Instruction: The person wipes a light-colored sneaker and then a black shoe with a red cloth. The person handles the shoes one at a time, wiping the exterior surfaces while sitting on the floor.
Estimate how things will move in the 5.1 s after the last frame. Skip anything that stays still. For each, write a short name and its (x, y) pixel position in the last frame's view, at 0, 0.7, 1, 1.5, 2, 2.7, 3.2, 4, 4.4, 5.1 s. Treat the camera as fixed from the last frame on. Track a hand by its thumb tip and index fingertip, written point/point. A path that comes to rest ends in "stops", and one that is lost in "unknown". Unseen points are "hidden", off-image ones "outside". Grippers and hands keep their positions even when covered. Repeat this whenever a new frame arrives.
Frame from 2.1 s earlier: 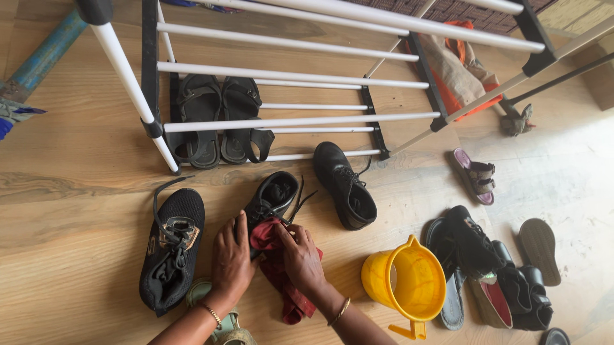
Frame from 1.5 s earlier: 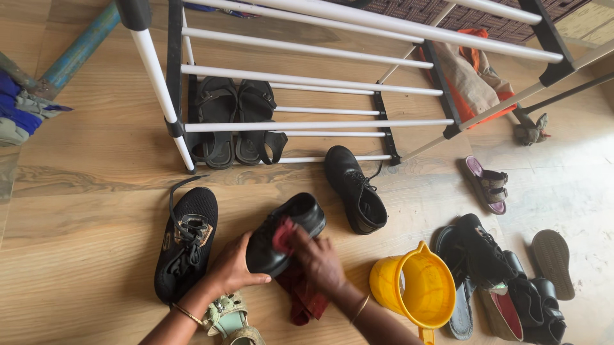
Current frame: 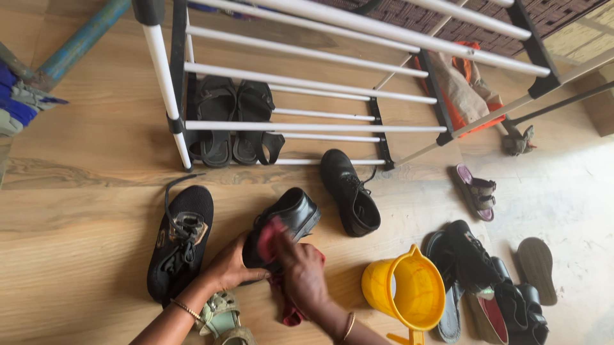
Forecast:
black leather lace-up shoe: (284, 225) (272, 228) (269, 228) (272, 227) (269, 226) (276, 227) (284, 226) (281, 228) stops
red cloth: (286, 268) (293, 268) (292, 268) (290, 270) (297, 268) (300, 272) (297, 282) (305, 266) (324, 267) (305, 245)
right hand: (282, 274)/(277, 241) (310, 247)/(311, 213) (298, 257)/(307, 220) (306, 259)/(303, 228) (307, 224)/(299, 195) (313, 228)/(305, 201) (315, 263)/(298, 253) (326, 247)/(327, 242) (359, 243)/(360, 229) (302, 191)/(302, 175)

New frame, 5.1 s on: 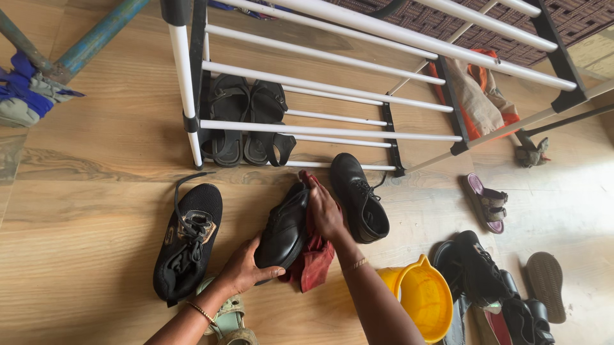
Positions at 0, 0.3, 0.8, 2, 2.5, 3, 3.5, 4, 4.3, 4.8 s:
black leather lace-up shoe: (285, 230) (291, 219) (280, 233) (279, 232) (284, 232) (293, 246) (299, 235) (298, 241) (307, 231) (296, 235)
red cloth: (313, 249) (301, 243) (307, 250) (302, 252) (303, 268) (296, 268) (310, 277) (312, 267) (313, 258) (313, 262)
left hand: (283, 273)/(269, 231) (281, 275)/(273, 238) (284, 273)/(272, 235) (284, 271)/(268, 260) (277, 274)/(240, 224) (278, 293)/(276, 252) (262, 281)/(264, 249) (279, 297)/(296, 275) (292, 268)/(284, 241) (296, 257)/(290, 233)
right hand: (312, 195)/(312, 179) (275, 289)/(279, 251) (311, 202)/(311, 183) (308, 221)/(314, 198) (291, 291)/(286, 261) (299, 255)/(297, 229) (268, 311)/(270, 271) (317, 228)/(327, 209) (299, 251)/(308, 228) (314, 211)/(314, 203)

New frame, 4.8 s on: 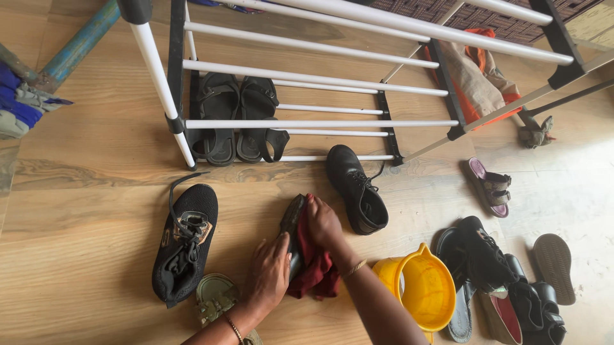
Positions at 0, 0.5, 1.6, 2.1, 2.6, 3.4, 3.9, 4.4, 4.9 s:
black leather lace-up shoe: (292, 233) (296, 228) (269, 241) (267, 235) (281, 243) (278, 243) (277, 239) stops
red cloth: (313, 259) (316, 259) (311, 252) (312, 259) (316, 254) (309, 260) (317, 256) (305, 246) (341, 207)
left hand: (292, 255)/(285, 231) (279, 251)/(275, 232) (259, 240)/(256, 228) (269, 272)/(241, 228) (269, 279)/(261, 228) (270, 275)/(259, 226) (268, 284)/(254, 229) (262, 277)/(251, 230) (266, 274)/(251, 223)
right hand: (312, 208)/(311, 199) (285, 260)/(292, 239) (271, 275)/(283, 242) (295, 263)/(291, 256) (316, 210)/(309, 204) (304, 243)/(314, 228) (344, 235)/(340, 220) (282, 273)/(269, 241) (347, 163)/(357, 147)

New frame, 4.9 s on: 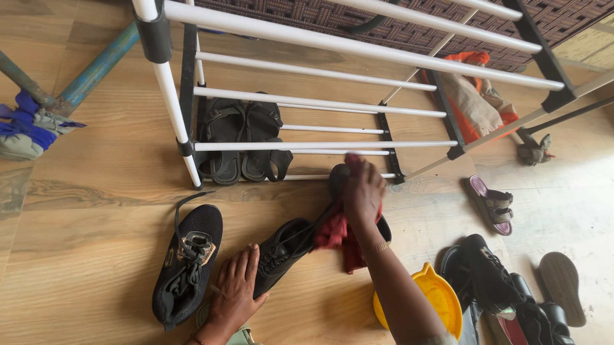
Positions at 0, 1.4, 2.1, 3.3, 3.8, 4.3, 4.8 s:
black leather lace-up shoe: (280, 255) (286, 246) (287, 241) (286, 246) (288, 244) (284, 244) (289, 239)
red cloth: (343, 225) (304, 269) (306, 280) (320, 275) (304, 267) (335, 265) (309, 272)
left hand: (270, 293)/(255, 242) (254, 297)/(233, 254) (248, 285)/(241, 262) (260, 290)/(246, 255) (263, 294)/(247, 252) (266, 294)/(247, 252) (251, 285)/(243, 245)
right hand: (349, 182)/(358, 166) (264, 285)/(261, 251) (266, 304)/(247, 279) (296, 319)/(277, 295) (272, 262)/(267, 239) (311, 269)/(308, 256) (262, 295)/(262, 284)

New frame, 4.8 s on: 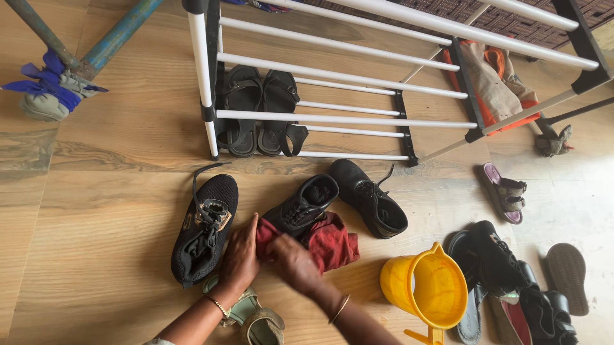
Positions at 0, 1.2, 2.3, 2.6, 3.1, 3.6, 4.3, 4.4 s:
black leather lace-up shoe: (298, 211) (302, 213) (300, 224) (302, 211) (296, 204) stops
red cloth: (317, 241) (303, 232) (329, 217) (300, 237) (309, 253) (334, 236) (296, 267) (290, 264)
left hand: (260, 253)/(253, 214) (269, 256)/(275, 225) (268, 260)/(281, 242) (268, 258)/(271, 233) (265, 257)/(255, 234) (292, 258)/(261, 217) (268, 249)/(265, 217) (271, 245)/(264, 217)
right hand: (271, 262)/(271, 250) (312, 243)/(308, 222) (313, 233)/(308, 213) (304, 247)/(293, 225) (278, 270)/(265, 245) (351, 215)/(346, 200) (299, 265)/(282, 255) (299, 254)/(281, 245)

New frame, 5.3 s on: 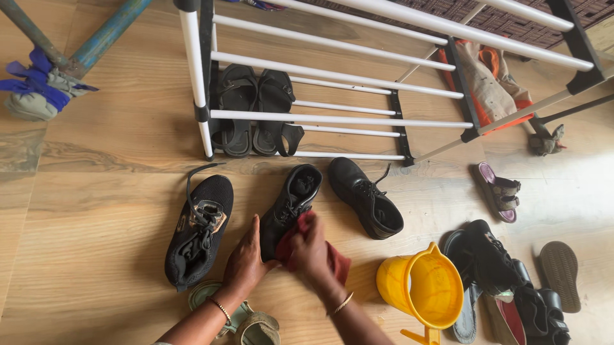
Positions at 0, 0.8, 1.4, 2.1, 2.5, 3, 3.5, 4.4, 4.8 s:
black leather lace-up shoe: (289, 211) (292, 212) (294, 205) (291, 247) (283, 250) (281, 252) (278, 255) (280, 269) (278, 256)
red cloth: (313, 249) (320, 230) (327, 228) (347, 247) (332, 269) (316, 219) (321, 218) (293, 225) (313, 225)
left hand: (277, 263)/(254, 214) (286, 250)/(267, 199) (291, 235)/(289, 188) (281, 237)/(298, 209) (302, 272)/(261, 234) (300, 273)/(263, 238) (299, 275)/(263, 240) (301, 277)/(246, 232) (300, 275)/(244, 234)
right hand: (298, 236)/(306, 216) (333, 206)/(337, 190) (339, 196)/(341, 181) (311, 235)/(309, 226) (317, 263)/(311, 247) (319, 221)/(331, 211) (293, 250)/(290, 241) (265, 262)/(255, 244) (288, 205)/(288, 194)

